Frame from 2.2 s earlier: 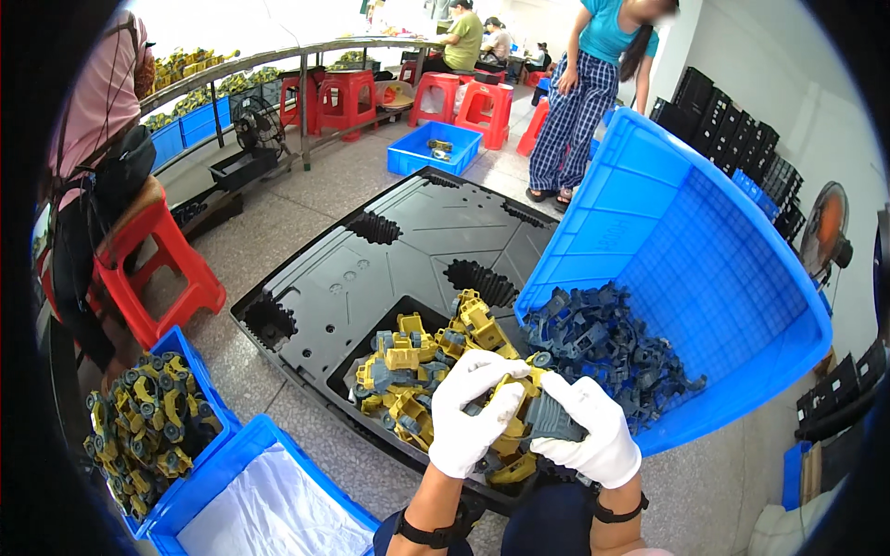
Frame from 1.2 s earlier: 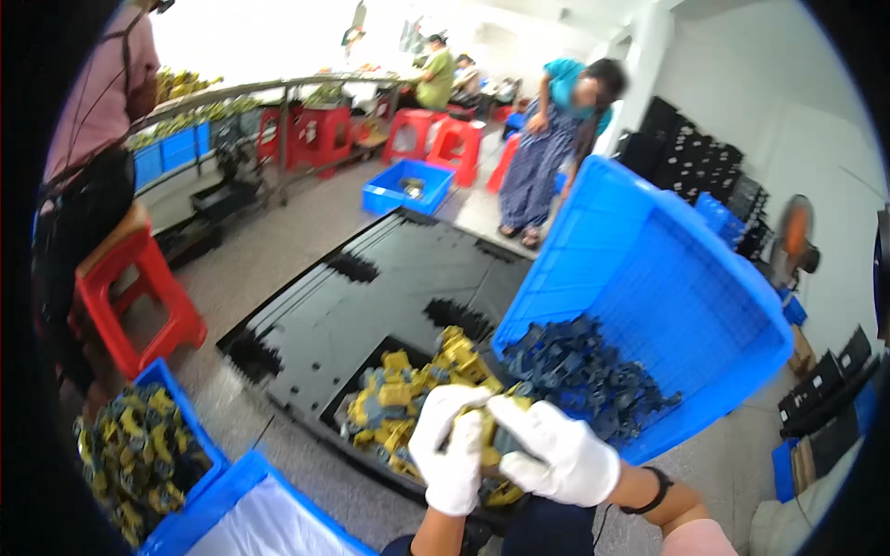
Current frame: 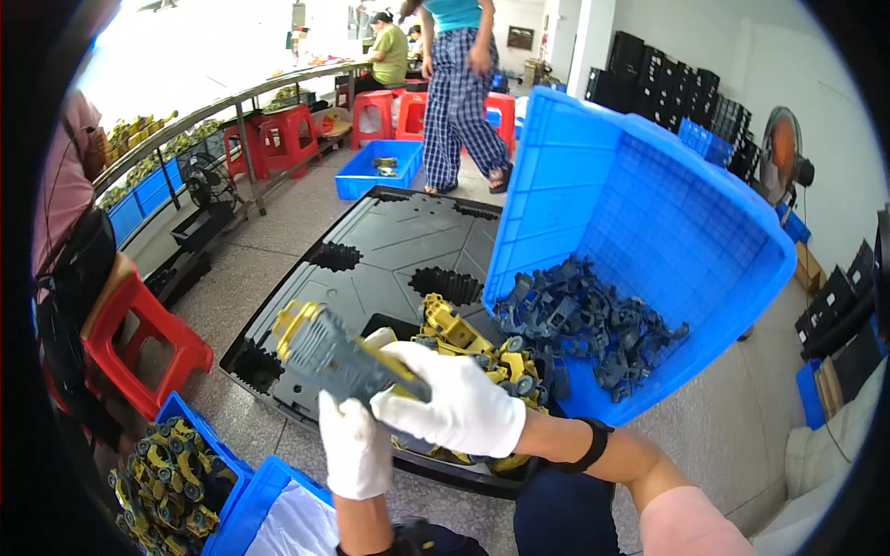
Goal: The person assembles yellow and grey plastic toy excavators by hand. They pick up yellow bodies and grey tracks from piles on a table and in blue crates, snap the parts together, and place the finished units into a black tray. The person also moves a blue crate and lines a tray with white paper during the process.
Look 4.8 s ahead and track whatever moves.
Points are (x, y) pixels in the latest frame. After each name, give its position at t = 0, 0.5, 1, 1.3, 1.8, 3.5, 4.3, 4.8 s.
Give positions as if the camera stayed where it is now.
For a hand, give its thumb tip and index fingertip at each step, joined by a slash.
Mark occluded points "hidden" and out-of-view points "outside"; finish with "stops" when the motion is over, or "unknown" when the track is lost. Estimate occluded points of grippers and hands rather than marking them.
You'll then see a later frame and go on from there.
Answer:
yellow toy vehicle body: (348, 364) (231, 453) outside outside stops
grey toy vehicle shell: (338, 357) (198, 438) outside hidden hidden hidden hidden hidden
yellow toy vehicle body: (378, 367) (378, 367) (378, 367) (378, 367) (390, 358) (431, 415) (454, 420) (451, 409)
grey toy vehicle shell: hidden hidden (560, 354) (586, 337) (572, 385) (515, 412) (513, 350) (555, 395)
left hand: (360, 396)/(359, 342) (190, 450)/(202, 434) outside (301, 547)/(271, 530) (380, 370)/(372, 342) (452, 439)/(426, 360) (490, 434)/(467, 393) (486, 431)/(454, 383)
right hand: (382, 404)/(381, 360) (568, 296)/(574, 287) (562, 370)/(575, 355) (576, 366)/(590, 332) (565, 411)/(570, 371) (505, 444)/(526, 403) (524, 379)/(532, 371) (535, 429)/(540, 363)

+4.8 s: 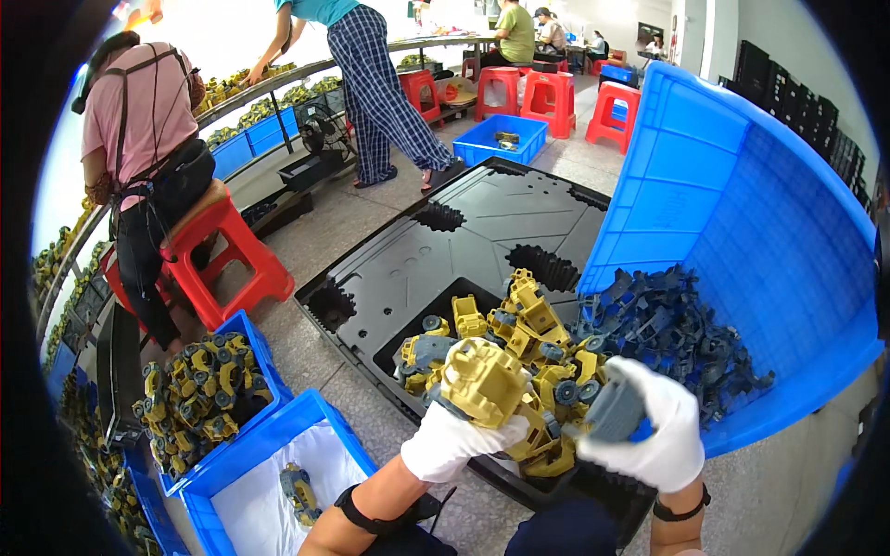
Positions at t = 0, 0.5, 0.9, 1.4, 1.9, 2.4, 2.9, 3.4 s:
yellow toy vehicle body: (489, 391) (506, 408) (508, 417) (512, 423) (518, 403) (480, 391) (459, 377) (293, 428)
grey toy vehicle shell: (612, 410) (566, 434) (560, 444) (557, 448) (558, 392) (502, 356) (480, 368) (296, 426)
left hand: (521, 428)/(506, 363) (524, 438)/(505, 367) (531, 438)/(500, 376) (527, 440)/(503, 380) (508, 427)/(487, 346) (434, 359)/(482, 345) (398, 362)/(455, 333) (273, 400)/(290, 400)
right hand: (576, 443)/(606, 366) (532, 474)/(573, 388) (525, 483)/(564, 398) (530, 487)/(562, 392) (537, 427)/(558, 338) (518, 364)/(506, 322) (504, 381)/(504, 326) (667, 337)/(676, 321)

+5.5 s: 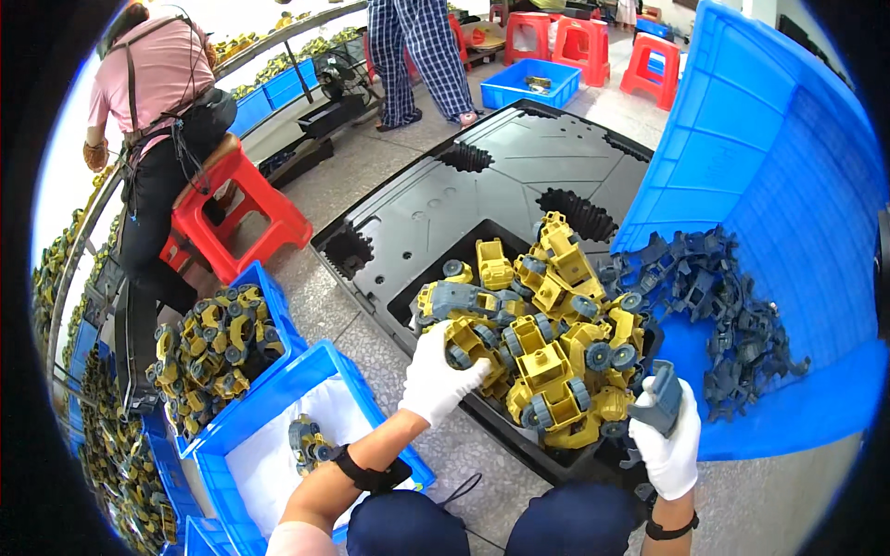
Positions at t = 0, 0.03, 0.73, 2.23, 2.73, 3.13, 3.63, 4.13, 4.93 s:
yellow toy vehicle body: (471, 347) (469, 347) (517, 352) (553, 428) (543, 373) (545, 382) (550, 388) (554, 393) (548, 404)
grey toy vehicle shell: (658, 399) (655, 400) (653, 398) (618, 347) (614, 394) (612, 413) (617, 419) (611, 426) (600, 434)
left hand: (486, 366)/(445, 321) (480, 365)/(442, 319) (534, 380)/(542, 317) (587, 444)/(605, 402) (560, 444)/(558, 344) (560, 432)/(560, 354) (564, 432)/(563, 357) (562, 425)/(566, 367) (559, 457)/(566, 398)
right hand: (632, 420)/(651, 389) (630, 420)/(650, 389) (624, 415)/(645, 385) (605, 375)/(624, 320) (583, 435)/(628, 360) (582, 438)/(628, 373) (585, 441)/(634, 377) (579, 450)/(629, 383) (560, 474)/(610, 387)

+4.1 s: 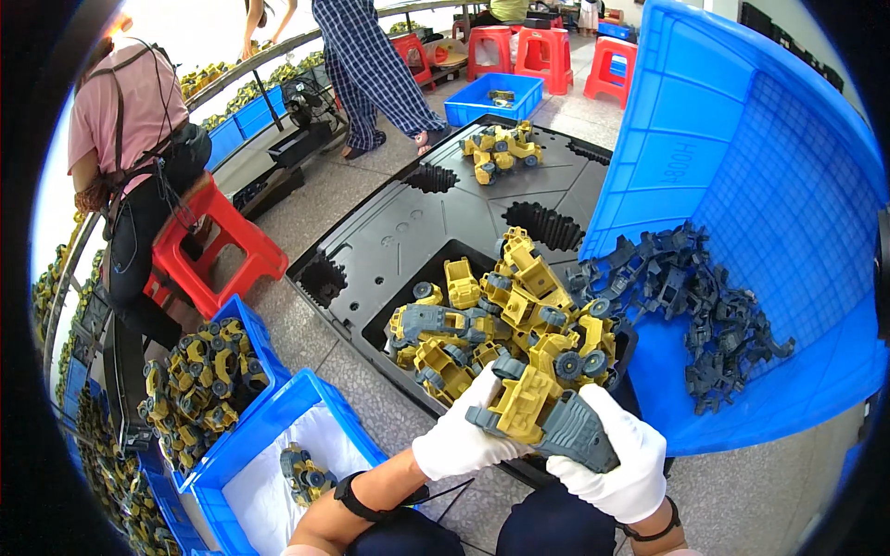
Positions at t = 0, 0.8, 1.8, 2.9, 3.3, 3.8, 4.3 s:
yellow toy vehicle body: (524, 404) (520, 416) (392, 374) hidden hidden hidden (325, 507)
grey toy vehicle shell: (578, 434) (567, 443) (398, 365) hidden hidden hidden hidden
yellow toy vehicle with grey top: (434, 322) (434, 322) (434, 322) (434, 322) (434, 322) (438, 322) (404, 294)
grey toy vehicle shell: hidden hidden hidden (685, 284) (663, 376) (586, 420) (581, 418)
left hand: (533, 435)/(532, 379) (535, 467)/(535, 409) (322, 347)/(386, 330) (339, 398)/(323, 368) (397, 350)/(387, 323) (413, 341)/(420, 304) (385, 333)/(369, 292)
right hand: (549, 459)/(593, 390) (532, 484)/(573, 396) (518, 382)/(524, 316) (663, 307)/(676, 301) (642, 384)/(662, 365) (578, 436)/(594, 399) (576, 433)/(589, 398)

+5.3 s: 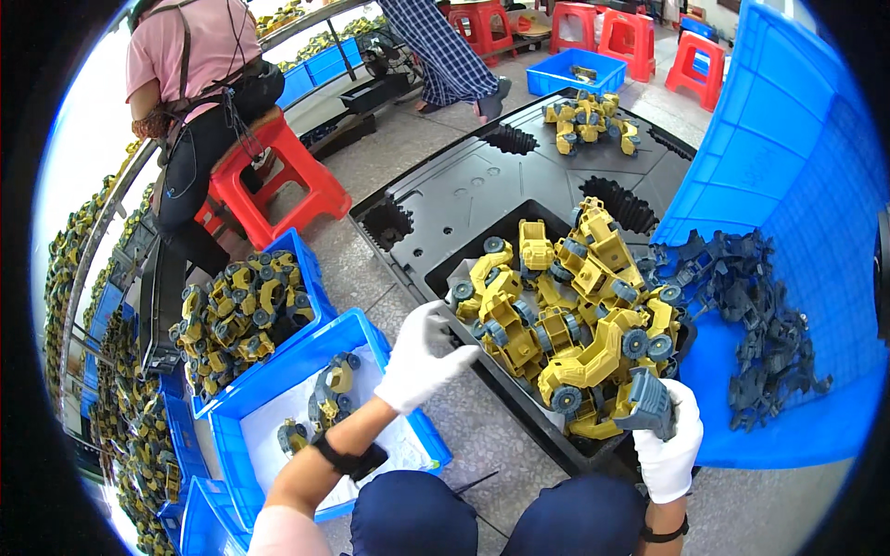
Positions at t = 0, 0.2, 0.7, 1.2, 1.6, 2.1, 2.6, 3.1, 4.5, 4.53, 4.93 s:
yellow toy vehicle body: (509, 335) (510, 327) (477, 327) (544, 327) (560, 336) (565, 328) (583, 348) (579, 370) (339, 357) (332, 362) (323, 418)
grey toy vehicle shell: (647, 404) (645, 408) (646, 374) (603, 378) (601, 365) (637, 361) (630, 391) (621, 412) (344, 351) (339, 356) hidden
left hand: (466, 356)/(435, 312) (512, 333)/(490, 285) (452, 271)/(480, 252) (528, 290)/(560, 291) (535, 286)/(572, 286) (563, 362)/(564, 277) (564, 408)/(591, 299) (555, 420)/(593, 312) (336, 316)/(335, 301) (330, 329)/(321, 313) (323, 415)/(281, 400)
right hand: (632, 420)/(654, 386) (630, 423)/(654, 388) (620, 400)/(634, 377) (560, 419)/(599, 367) (560, 401)/(605, 357) (604, 405)/(640, 357) (595, 425)/(659, 352) (582, 448)/(646, 366) (736, 289)/(745, 280) (736, 292)/(746, 284) (681, 301)/(688, 309)

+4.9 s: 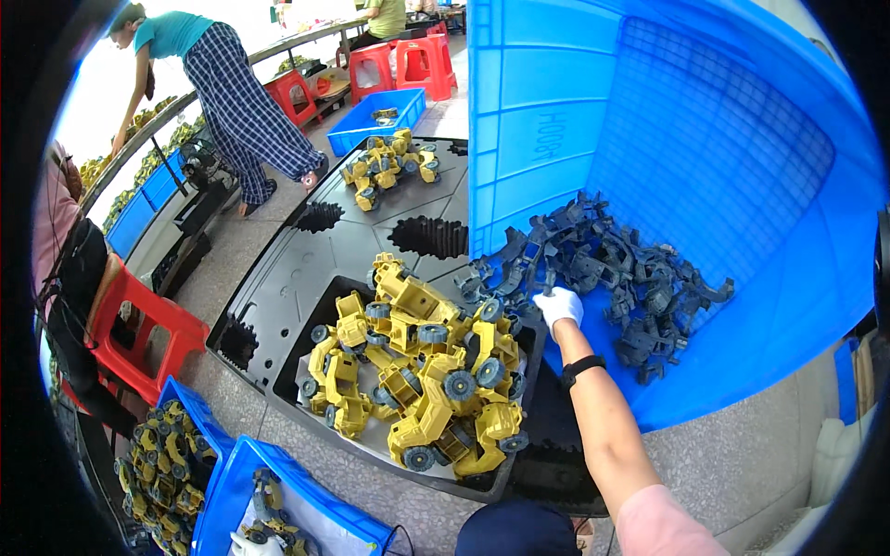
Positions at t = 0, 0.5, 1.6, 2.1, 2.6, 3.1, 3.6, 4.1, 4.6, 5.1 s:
yellow toy vehicle body: (342, 391) (342, 391) (328, 395) (377, 436) (384, 444) (355, 447) (370, 494) (396, 494) (374, 443) (379, 448)
grey toy vehicle shell: (549, 282) (572, 305) (496, 429) (450, 432) (425, 429) (438, 428) (452, 450) (423, 442) (423, 462) (419, 476)
left hand: (271, 533)/(233, 533) (312, 435)/(293, 402) (341, 408)/(345, 377) (390, 440)/(391, 411) (392, 465)/(408, 416) (367, 458)/(365, 399) (385, 494)/(369, 445) (428, 519)/(439, 464) (418, 481)/(375, 403) (407, 468)/(364, 413)
right hand: (537, 296)/(549, 299) (595, 292)/(581, 279) (510, 452)/(482, 399) (439, 461)/(442, 397) (410, 461)/(417, 390) (427, 455)/(435, 390) (440, 438)/(418, 417) (420, 473)/(409, 413) (413, 498)/(423, 421) (410, 500)/(413, 428)

